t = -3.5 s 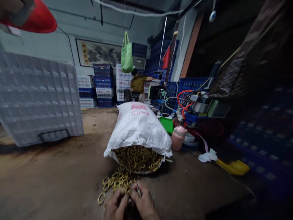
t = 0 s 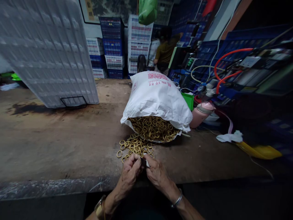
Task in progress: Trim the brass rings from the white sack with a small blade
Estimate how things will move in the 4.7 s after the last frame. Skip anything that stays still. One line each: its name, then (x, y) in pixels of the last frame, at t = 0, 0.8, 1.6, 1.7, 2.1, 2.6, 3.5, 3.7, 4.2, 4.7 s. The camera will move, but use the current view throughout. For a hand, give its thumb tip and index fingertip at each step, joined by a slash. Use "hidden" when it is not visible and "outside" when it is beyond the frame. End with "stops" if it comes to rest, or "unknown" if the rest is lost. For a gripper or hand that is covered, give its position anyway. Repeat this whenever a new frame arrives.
small blade with white-wrapped handle: (146, 163) (151, 154) (149, 161) (149, 162) (148, 157) (150, 154) (156, 156) (153, 158) (147, 159) (153, 151)
handful of brass rings: (141, 160) (140, 160) (139, 163) (139, 163) (140, 165) (141, 166) (135, 165) (126, 169) (127, 172) (132, 163)
left hand: (141, 159)/(140, 163) (136, 153)/(137, 160) (140, 159)/(139, 160) (140, 159)/(139, 161) (142, 161)/(141, 166) (140, 162)/(139, 166) (135, 159)/(134, 163) (130, 155)/(130, 158) (131, 158)/(131, 163) (142, 156)/(140, 155)
right hand: (150, 168)/(142, 164) (145, 154)/(143, 161) (144, 158)/(141, 159) (143, 158)/(142, 160) (141, 157)/(141, 163) (143, 157)/(141, 162) (153, 156)/(149, 154) (150, 158)/(148, 157) (149, 161)/(145, 159) (151, 152)/(149, 151)

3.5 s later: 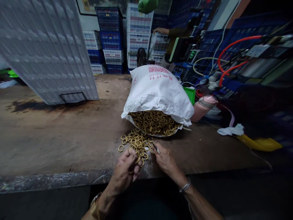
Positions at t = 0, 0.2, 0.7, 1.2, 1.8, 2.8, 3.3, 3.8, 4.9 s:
small blade with white-wrapped handle: (157, 150) (154, 152) (148, 153) (154, 146) (155, 148) (154, 146) (148, 151) hidden (149, 149)
handful of brass rings: (136, 159) (128, 163) (129, 166) (134, 157) (139, 149) (141, 158) (142, 155) (138, 158) (135, 164)
left hand: (136, 153)/(135, 157) (131, 149)/(131, 153) (132, 153)/(132, 157) (143, 150)/(141, 149) (144, 146)/(144, 145) (143, 149)/(143, 154) (143, 150)/(141, 156) (140, 145)/(141, 151) (141, 150)/(138, 154)
right hand: (154, 150)/(150, 149) (151, 152)/(149, 151) (150, 155)/(146, 154) (152, 147)/(150, 145) (151, 147)/(149, 146) (147, 144)/(147, 149) (151, 155)/(146, 153) unknown

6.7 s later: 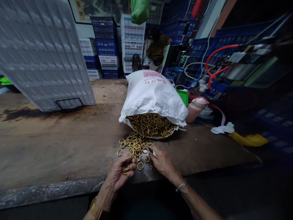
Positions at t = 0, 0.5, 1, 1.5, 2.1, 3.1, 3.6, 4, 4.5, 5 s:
small blade with white-wrapped handle: (153, 153) (149, 156) (153, 149) (151, 152) (148, 156) (157, 148) (154, 150) (152, 151) (150, 158) (150, 154)
handful of brass rings: (126, 167) (126, 166) (130, 170) (133, 165) hidden (129, 171) (133, 169) (135, 165) (134, 167) hidden
left hand: (132, 155)/(131, 156) (128, 155)/(129, 155) (137, 159)/(135, 155) (144, 159)/(143, 159) (142, 156)/(139, 159) (133, 156)/(133, 159) (137, 157)/(136, 158) (143, 160)/(144, 155) (143, 164)/(143, 165) (142, 160)/(142, 166)
right hand: (151, 153)/(149, 153) (149, 158)/(147, 156) (145, 152)/(145, 153) (142, 151)/(144, 156) (145, 155)/(143, 158) (155, 148)/(154, 148) (153, 152)/(152, 150) (145, 155)/(146, 157) (142, 157)/(145, 163) (143, 154)/(145, 160)

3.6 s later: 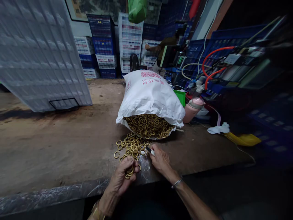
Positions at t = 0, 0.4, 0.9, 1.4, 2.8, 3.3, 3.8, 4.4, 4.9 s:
small blade with white-wrapped handle: (151, 151) (150, 153) (147, 160) (148, 156) (146, 149) (152, 150) (150, 154) (147, 154) (141, 161)
handful of brass rings: (130, 172) (132, 168) (131, 170) hidden (128, 175) (130, 170) (129, 165) (129, 165) (126, 165)
left hand: (134, 160)/(133, 161) (140, 163)/(141, 157) (140, 167)/(140, 168) (140, 162)/(139, 169) (133, 161)/(134, 160) (134, 158)/(134, 158) (139, 159)/(138, 160) (140, 161)/(137, 165) (136, 160)/(134, 164)
right hand: (151, 153)/(149, 151) (142, 157)/(144, 159) (139, 159)/(142, 165) (141, 156)/(142, 162) (147, 151)/(145, 150) (145, 153)/(144, 152) (140, 153)/(141, 156) (138, 154)/(139, 160) (144, 167)/(138, 165)

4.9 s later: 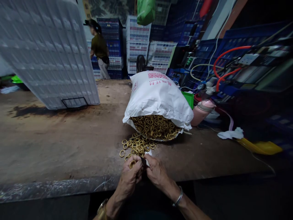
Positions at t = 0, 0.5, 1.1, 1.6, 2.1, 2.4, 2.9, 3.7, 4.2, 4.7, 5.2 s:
small blade with white-wrapped handle: (146, 162) (156, 155) (145, 165) (146, 165) (153, 164) (152, 168) (149, 163) (145, 172) (144, 172) (148, 163) (136, 167)
handful of brass rings: (132, 164) (136, 176) hidden hidden hidden hidden hidden hidden hidden hidden hidden
brass ring: hidden hidden hidden hidden (146, 167) (143, 169) (140, 166) (140, 169) (140, 170) (143, 178) (120, 181)
left hand: (142, 160)/(140, 163) (145, 173)/(143, 176) (128, 197)/(123, 207) unknown
right hand: (150, 168)/(143, 165) (156, 157)/(151, 155) (143, 169)/(143, 164) (144, 168)/(145, 166) (147, 164)/(146, 166) (145, 166)/(143, 168) (141, 163)/(142, 169) (150, 176)/(142, 173) (149, 177)/(141, 173) (151, 168)/(145, 165) (140, 170)/(134, 164)

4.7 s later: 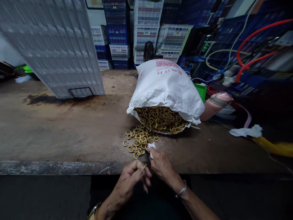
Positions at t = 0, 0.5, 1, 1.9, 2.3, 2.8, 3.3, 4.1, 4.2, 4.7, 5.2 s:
small blade with white-wrapped handle: (150, 154) (138, 156) (147, 154) (143, 160) (151, 151) (145, 143) (158, 139) (154, 139) (152, 143) (146, 146) (150, 142)
brass ring: (144, 167) (122, 167) hidden hidden hidden (129, 168) hidden hidden hidden hidden hidden
brass ring: hidden (137, 151) (138, 154) (137, 156) (139, 165) (131, 162) hidden hidden hidden hidden hidden
brass ring: hidden hidden hidden hidden hidden hidden (147, 139) (144, 143) (144, 143) (142, 149) (140, 144)
left hand: (143, 169)/(147, 176) (123, 157)/(124, 162) (138, 154)/(137, 157) (138, 155)/(137, 161) (137, 163)/(141, 171) (133, 154)/(134, 157) (142, 140)/(141, 139) (142, 141)/(142, 146) (142, 141)/(141, 145) (141, 144)/(139, 150) (138, 140)/(139, 147)
right hand: (153, 159)/(147, 155) (142, 159)/(136, 154) (141, 152)/(142, 155) (146, 165)/(140, 161) (152, 154)/(148, 151) (148, 146)/(144, 143) (150, 137)/(149, 141) (146, 137)/(146, 143) (147, 140)/(146, 145) (152, 150)/(145, 146) (143, 141)/(142, 149)

